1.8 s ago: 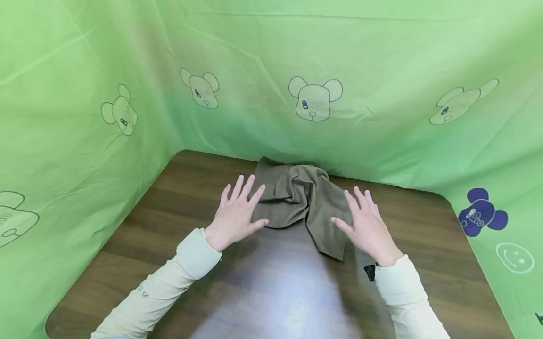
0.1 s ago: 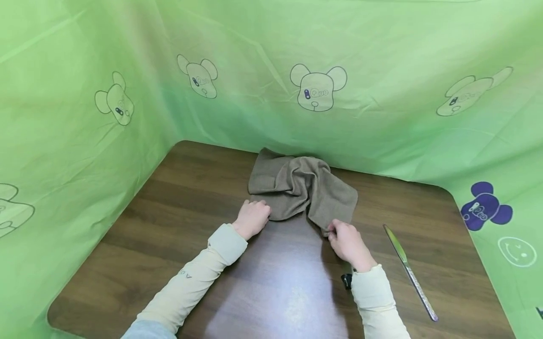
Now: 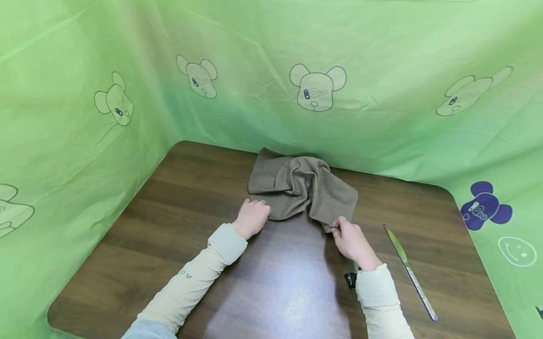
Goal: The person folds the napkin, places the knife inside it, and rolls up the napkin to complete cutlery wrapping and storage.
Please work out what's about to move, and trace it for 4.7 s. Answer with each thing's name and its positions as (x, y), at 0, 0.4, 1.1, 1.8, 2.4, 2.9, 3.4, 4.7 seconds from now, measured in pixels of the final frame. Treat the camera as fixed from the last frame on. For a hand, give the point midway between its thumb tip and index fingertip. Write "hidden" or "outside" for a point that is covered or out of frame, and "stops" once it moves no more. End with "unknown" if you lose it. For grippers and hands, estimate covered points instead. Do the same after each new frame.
brown cloth napkin: (303, 189) (304, 188) (303, 189) (296, 212) (296, 213) (296, 220) stops
left hand: (270, 217) (265, 207) (250, 189) (253, 217) (279, 231) (269, 248) (265, 230) (261, 225)
right hand: (341, 231) (354, 221) (377, 214) (362, 242) (342, 210) (344, 234) (341, 231) (353, 197)

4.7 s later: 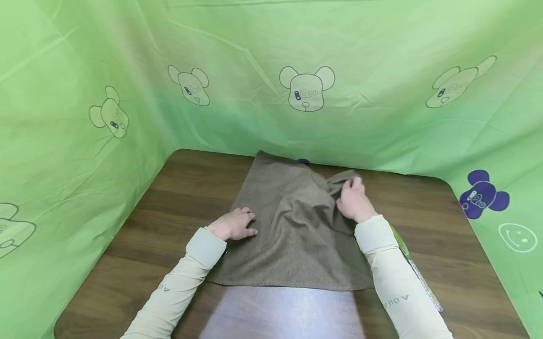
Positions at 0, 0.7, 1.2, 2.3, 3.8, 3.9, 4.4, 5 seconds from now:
left hand: (261, 228) (258, 222) (259, 210) (258, 211) (258, 224) unknown
right hand: (351, 193) (349, 215) (347, 195) (347, 205) (339, 225) (339, 228) (341, 236) (342, 241)

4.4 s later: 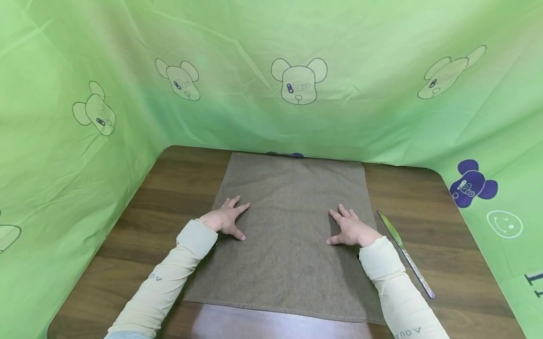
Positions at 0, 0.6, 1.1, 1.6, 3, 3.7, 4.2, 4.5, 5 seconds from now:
right hand: (336, 228) (337, 233) (340, 240) (340, 240) (339, 254) (334, 256) (335, 258) (335, 260) (334, 253)

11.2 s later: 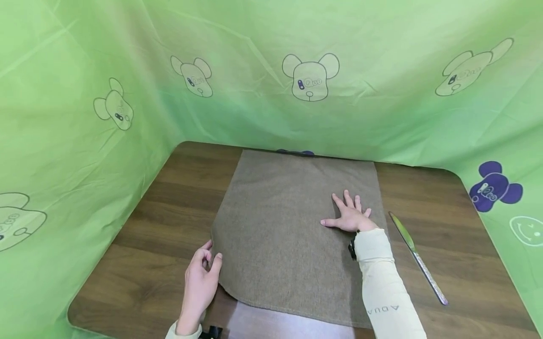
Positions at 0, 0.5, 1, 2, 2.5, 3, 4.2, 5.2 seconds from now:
left hand: (219, 261) (222, 253) (228, 255) (231, 252) (234, 250) (237, 246) (254, 241) (266, 229)

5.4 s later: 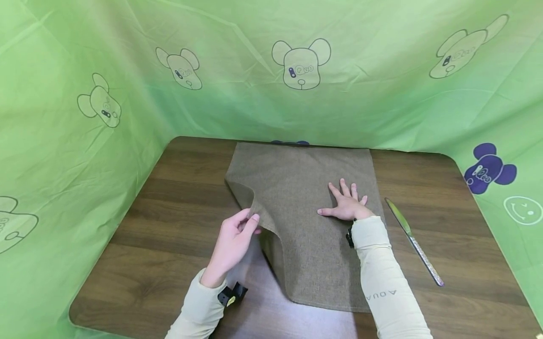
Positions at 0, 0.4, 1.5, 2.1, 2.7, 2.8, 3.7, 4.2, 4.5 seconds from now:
brown cloth napkin: (301, 216) (303, 215) (305, 214) (307, 213) (310, 210) (310, 211) (314, 211) stops
left hand: (265, 219) (270, 216) (278, 206) (288, 198) (302, 190) (304, 190) (319, 180) (323, 178) (321, 183)

